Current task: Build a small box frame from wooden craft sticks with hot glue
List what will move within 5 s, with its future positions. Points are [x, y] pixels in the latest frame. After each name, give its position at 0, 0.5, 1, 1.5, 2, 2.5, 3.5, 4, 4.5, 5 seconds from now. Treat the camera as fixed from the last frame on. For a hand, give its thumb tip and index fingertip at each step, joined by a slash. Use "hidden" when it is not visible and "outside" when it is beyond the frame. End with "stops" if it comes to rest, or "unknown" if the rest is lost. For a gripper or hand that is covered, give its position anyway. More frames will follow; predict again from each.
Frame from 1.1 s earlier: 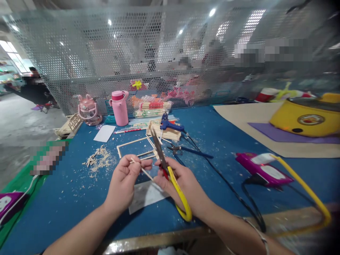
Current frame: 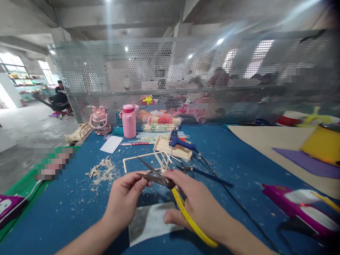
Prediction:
scissors with yellow and red handles: [175, 190] [172, 196] [172, 200] [171, 198] [246, 238] [219, 206] stops
thin wooden stick: [147, 178] [142, 186] [139, 189] [138, 189] [153, 190] [173, 203] [127, 170] [124, 170] [126, 170] [146, 167]
left hand: [146, 178]/[151, 179] [148, 183]/[154, 185] [147, 185]/[155, 183] [148, 186]/[155, 187] [157, 191]/[159, 198] [159, 192]/[152, 190] [122, 171]/[124, 164] [127, 160]/[126, 158] [127, 175]/[128, 178] [135, 170]/[136, 171]
right hand: [159, 219]/[160, 178] [155, 222]/[157, 179] [154, 227]/[157, 182] [153, 222]/[156, 183] [257, 251]/[242, 225] [173, 204]/[160, 194] [130, 174]/[127, 179] [129, 175]/[124, 179] [126, 175]/[126, 180] [143, 172]/[141, 168]

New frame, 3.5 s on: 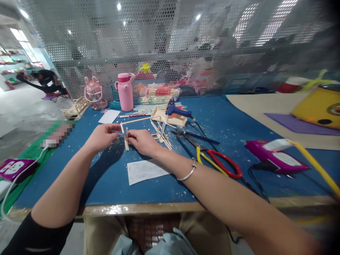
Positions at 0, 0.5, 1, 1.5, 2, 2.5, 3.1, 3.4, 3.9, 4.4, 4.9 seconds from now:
thin wooden stick: [127, 135] [125, 135] [126, 134] [144, 123] [157, 123] [151, 129] [154, 126] [154, 127] [157, 123] [155, 124] [153, 124]
wooden stick box frame: [139, 129] [139, 128] [134, 129] [136, 122] [116, 125] [111, 133] [135, 119] [138, 119] [148, 122] [147, 122] [145, 120]
left hand: [122, 135]/[124, 130] [127, 124]/[126, 124] [127, 139]/[128, 142] [134, 127]/[135, 131] [136, 131]/[137, 138] [141, 135]/[142, 144] [136, 117]/[136, 122] [143, 128]/[138, 125] [145, 132]/[143, 128] [149, 139]/[145, 129] [151, 139]/[145, 134]
right hand: [130, 138]/[127, 143] [129, 139]/[124, 143] [126, 138]/[126, 142] [141, 126]/[140, 126] [151, 126]/[149, 129] [148, 130]/[149, 131] [151, 126]/[146, 124] [152, 126]/[150, 129] [153, 122]/[153, 125] [151, 124]/[151, 128] [149, 128]/[148, 128]

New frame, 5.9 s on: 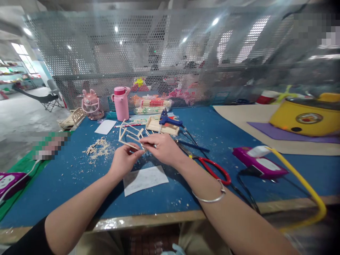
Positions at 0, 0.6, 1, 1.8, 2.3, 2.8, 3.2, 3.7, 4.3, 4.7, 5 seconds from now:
thin wooden stick: [138, 141] [138, 139] [137, 138] [132, 148] [131, 148] [133, 149] [133, 149] [134, 142] [134, 138] [134, 142] [134, 143]
wooden stick box frame: [132, 136] [135, 144] [134, 140] [134, 141] [134, 141] [134, 142] [133, 141] [133, 139] [130, 136] [128, 138] [129, 139]
left hand: [145, 151]/[141, 152] [131, 160]/[128, 163] [126, 155]/[124, 149] [123, 154]/[124, 152] [124, 151]/[124, 153] [125, 149]/[121, 157] [124, 150]/[122, 156] [124, 144]/[119, 152] [124, 142]/[121, 148] [125, 145]/[122, 151] [127, 145]/[127, 147]
right hand: [143, 145]/[135, 145] [145, 145]/[139, 143] [144, 143]/[142, 144] [139, 147]/[139, 150] [139, 148]/[139, 151] [148, 152]/[145, 143] [143, 152]/[144, 153] [143, 145]/[146, 144] [145, 140]/[146, 137] [145, 144]/[142, 136] [144, 144]/[143, 147]

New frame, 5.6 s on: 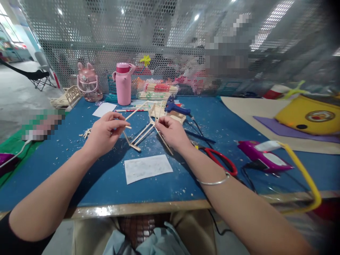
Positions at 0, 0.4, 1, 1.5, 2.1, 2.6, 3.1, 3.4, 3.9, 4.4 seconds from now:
thin wooden stick: [157, 118] [151, 126] [130, 128] [128, 129] [127, 131] [126, 133] [124, 134] [129, 130] [136, 122] [140, 127]
wooden stick box frame: [138, 127] [142, 128] [140, 123] [141, 123] [141, 123] [141, 124] [140, 124] [133, 124] [136, 118] [139, 123]
left hand: [123, 126]/[130, 126] [127, 126]/[134, 127] [123, 123]/[130, 119] [123, 128]/[130, 117] [123, 125]/[128, 124] [124, 126]/[127, 125] [122, 126]/[127, 124] [119, 121]/[121, 121] [128, 120]/[123, 127] [130, 128]/[128, 135]
right hand: [155, 123]/[158, 127] [144, 133]/[146, 133] [129, 134]/[129, 140] [129, 135]/[129, 141] [129, 136]/[128, 141] [129, 136]/[127, 142] [127, 138]/[124, 143] [137, 123]/[134, 118] [146, 134]/[147, 118] [151, 131]/[153, 130]

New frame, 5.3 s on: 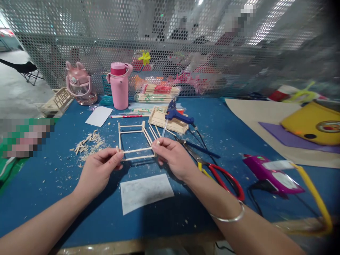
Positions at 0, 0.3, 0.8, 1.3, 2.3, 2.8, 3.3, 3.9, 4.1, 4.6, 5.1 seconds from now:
thin wooden stick: [138, 151] [137, 149] [138, 148] [133, 152] [169, 172] [166, 170] [160, 168] [158, 161] [158, 166] [155, 165] [161, 159]
pale gray sandpaper sheet: [147, 192] [147, 192] [147, 192] [147, 192] [148, 178] [146, 178] [147, 178] [147, 179] [146, 178] [146, 178] [144, 185]
left hand: [125, 154]/[123, 158] [125, 152]/[123, 155] [116, 146]/[122, 150] [126, 154]/[126, 153] [148, 184]/[144, 181] [148, 186]/[147, 181] [149, 186]/[146, 182] [149, 186]/[145, 182] [150, 186]/[146, 182] [149, 184]/[145, 180] [151, 174]/[149, 181]
right hand: [151, 145]/[154, 149] [151, 149]/[151, 148] [151, 150]/[151, 145] [138, 154]/[136, 150] [163, 178]/[162, 185] [157, 175]/[156, 181] [154, 170]/[155, 175] [153, 169]/[154, 174] [152, 171]/[152, 175] [151, 171]/[153, 176] [147, 170]/[151, 173]

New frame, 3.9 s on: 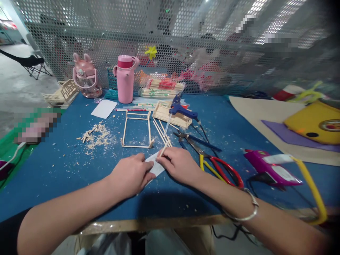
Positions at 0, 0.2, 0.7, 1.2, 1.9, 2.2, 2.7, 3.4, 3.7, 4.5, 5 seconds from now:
thin wooden stick: [162, 152] [162, 157] [159, 156] [166, 148] [163, 157] [158, 162] [156, 157] [160, 153] [166, 145] [157, 151] [156, 144]
pale gray sandpaper sheet: [151, 169] [150, 168] [150, 167] [149, 172] [147, 172] [148, 173] [148, 173] [148, 172] [150, 174] [155, 183] [155, 182]
left hand: [153, 174]/[149, 171] [154, 174]/[150, 171] [153, 172]/[149, 170] [156, 163]/[153, 169] [147, 170]/[147, 166] [149, 170]/[151, 167] [149, 170]/[150, 169] [148, 170]/[149, 171] [152, 174]/[148, 173] [156, 181]/[155, 174] [156, 180]/[155, 174]
right hand: [157, 159]/[158, 164] [156, 161]/[156, 165] [155, 161]/[157, 166] [153, 158]/[156, 162] [156, 159]/[154, 162] [155, 160]/[154, 164] [156, 158]/[158, 163] [156, 158]/[159, 163] [163, 147]/[162, 153] [152, 155]/[155, 159] [150, 151]/[152, 155]

